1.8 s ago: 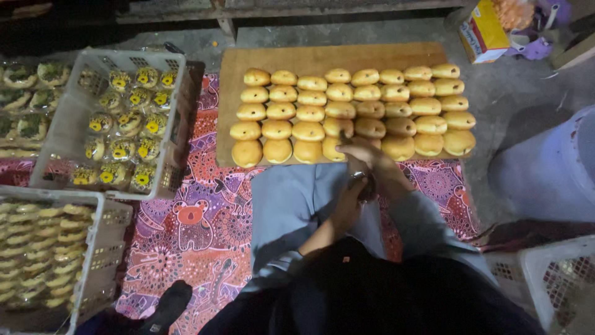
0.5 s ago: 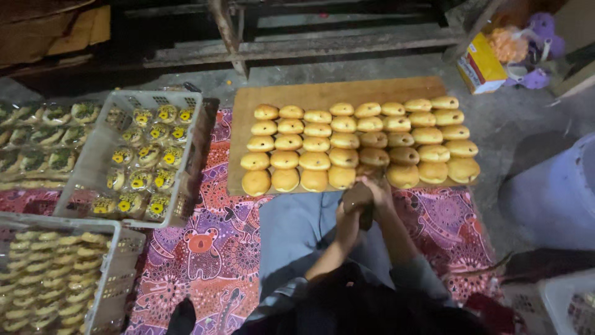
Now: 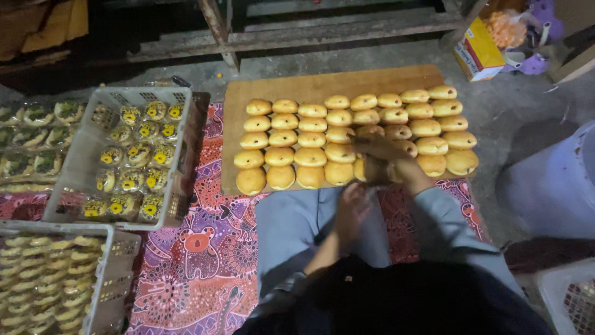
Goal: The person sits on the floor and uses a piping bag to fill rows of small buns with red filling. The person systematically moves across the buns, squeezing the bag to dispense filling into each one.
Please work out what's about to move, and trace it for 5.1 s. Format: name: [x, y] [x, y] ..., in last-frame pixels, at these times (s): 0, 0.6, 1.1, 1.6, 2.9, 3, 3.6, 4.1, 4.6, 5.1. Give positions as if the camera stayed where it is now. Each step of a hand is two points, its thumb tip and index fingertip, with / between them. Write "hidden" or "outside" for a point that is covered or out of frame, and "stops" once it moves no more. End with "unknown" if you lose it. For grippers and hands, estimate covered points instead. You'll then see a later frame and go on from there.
brown chocolate piping bag: [374, 166] [376, 160] [372, 162] [372, 164] [376, 153] [376, 152] [371, 149] [373, 138] [381, 135] [375, 132]
left hand: [354, 197]/[357, 188] [283, 210]/[289, 200] [285, 212]/[293, 203] [291, 211]/[296, 203] [391, 154]/[393, 153] [391, 153]/[393, 152] [384, 147]/[378, 150] [384, 139]/[383, 137] [381, 133]/[390, 133] [392, 138]/[390, 134]
right hand: [356, 148]/[351, 141] [356, 149]/[355, 150] [344, 150]/[360, 154] [341, 148]/[350, 151] [349, 137]/[356, 138] [349, 136]/[354, 140] [344, 133]/[349, 131] [356, 123]/[356, 124] [351, 107]/[352, 106] [350, 111]/[350, 107]

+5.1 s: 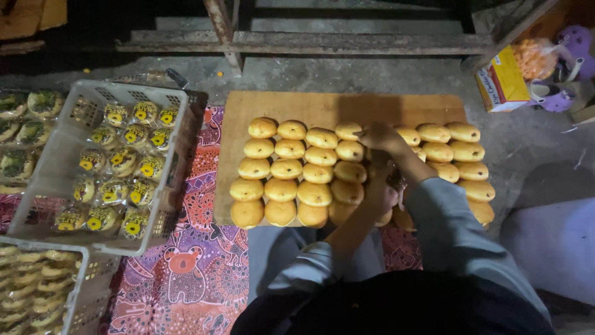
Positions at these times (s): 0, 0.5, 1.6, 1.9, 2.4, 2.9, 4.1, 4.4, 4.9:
brown chocolate piping bag: [386, 166] [382, 164] [371, 219] [358, 249] [305, 276] [286, 268] [270, 259] [272, 258] [284, 250]
left hand: [404, 179]/[402, 173] [387, 164]/[390, 164] [373, 231]/[365, 207] [360, 261]/[355, 238] [291, 267]/[301, 261] [301, 275]/[302, 268] [269, 261]/[274, 258] [273, 264]/[274, 256] [296, 265]/[296, 251]
right hand: [361, 137]/[361, 131] [354, 130]/[360, 130] [383, 195]/[373, 188] [363, 237]/[363, 219] [291, 251]/[293, 231] [273, 248]/[273, 237] [278, 207]/[277, 214] [279, 210]/[279, 215] [273, 242]/[276, 229]

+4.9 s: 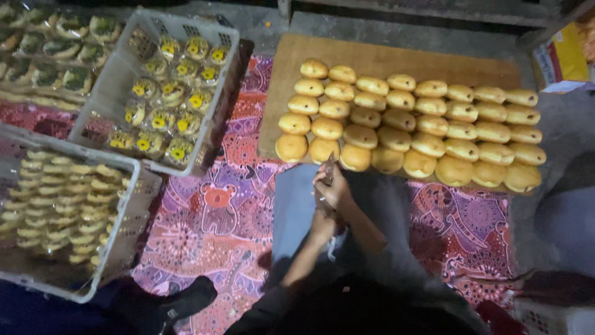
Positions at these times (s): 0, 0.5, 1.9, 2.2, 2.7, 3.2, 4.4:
brown chocolate piping bag: [325, 194] [342, 179] [348, 168] [352, 168] [356, 156] [356, 148] [361, 130]
left hand: [335, 209]/[335, 198] [363, 200]/[359, 187] [340, 169]/[354, 167] [370, 185]/[372, 185] [364, 169]/[359, 161] [361, 150]/[360, 146] [370, 142]/[370, 145]
right hand: [317, 184]/[321, 172] [325, 153]/[329, 158] [342, 154]/[344, 142] [341, 153]/[346, 141] [345, 134]/[345, 132] [339, 122]/[347, 129] [352, 123]/[350, 122]

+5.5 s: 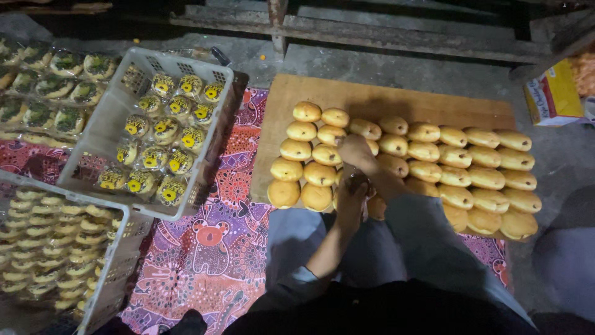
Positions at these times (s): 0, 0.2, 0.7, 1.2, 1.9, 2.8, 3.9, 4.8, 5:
brown chocolate piping bag: [355, 177] [356, 176] [360, 163] [370, 154] [357, 138] [374, 159] outside stops
left hand: [366, 186]/[363, 179] [360, 180]/[361, 179] [362, 175]/[361, 173] [333, 220]/[330, 210] [313, 237]/[316, 239] [314, 242]/[318, 240] [333, 248]/[337, 245] stops
right hand: [335, 144]/[342, 146] [339, 144]/[346, 149] [346, 147]/[344, 141] [344, 121]/[342, 124] [339, 107]/[325, 103] [367, 129]/[366, 135] outside outside outside

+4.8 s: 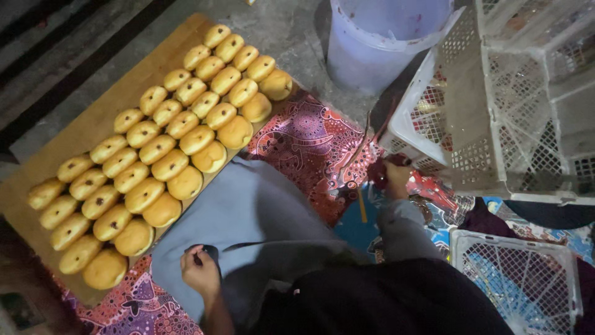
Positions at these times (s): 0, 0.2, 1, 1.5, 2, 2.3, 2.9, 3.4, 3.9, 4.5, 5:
red jam piping bag: [385, 170] [379, 177] [295, 151] [300, 144] [299, 143] [297, 142] [294, 138] [296, 136] [299, 116] [295, 104] [298, 107]
left hand: [201, 251]/[200, 246] [200, 249]/[200, 245] [304, 164]/[291, 152] [304, 148]/[304, 146] [305, 147]/[301, 142] [300, 145]/[299, 141] [283, 136]/[290, 130] [288, 134]/[291, 130] [310, 126]/[298, 109] [292, 100]/[296, 99] [283, 102]/[290, 99]
right hand: [383, 156]/[388, 153] [383, 171]/[384, 162] [293, 155]/[296, 125] [282, 129]/[275, 117] [280, 128]/[277, 118] [278, 123]/[277, 116] [269, 111]/[274, 109] [268, 107]/[271, 104] [271, 103]/[272, 92] [262, 92]/[260, 84] [264, 92]/[273, 93]

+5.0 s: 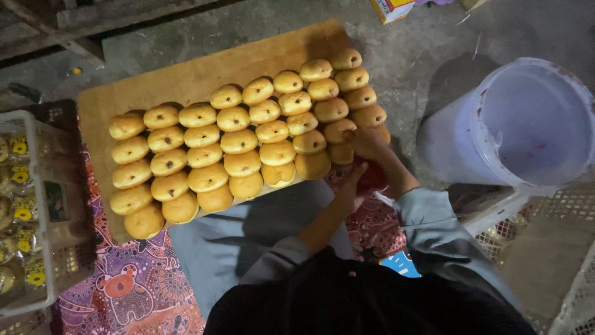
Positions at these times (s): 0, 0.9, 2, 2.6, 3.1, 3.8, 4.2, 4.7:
red jam piping bag: [370, 171] [377, 159] [376, 151] [368, 130] [365, 125] [366, 114] [365, 111] [358, 105]
left hand: [362, 165]/[367, 158] [379, 160]/[382, 149] [375, 154]/[374, 140] [373, 129]/[379, 123] [367, 125]/[369, 116] [368, 119]/[369, 113] [384, 114]/[384, 109] [379, 120]/[369, 104]
right hand: [346, 135]/[352, 137] [346, 129]/[348, 124] [348, 130]/[350, 123] [338, 106]/[338, 100] [334, 103]/[345, 106] [333, 96]/[331, 81] [332, 92]/[332, 84] [325, 91]/[336, 91]

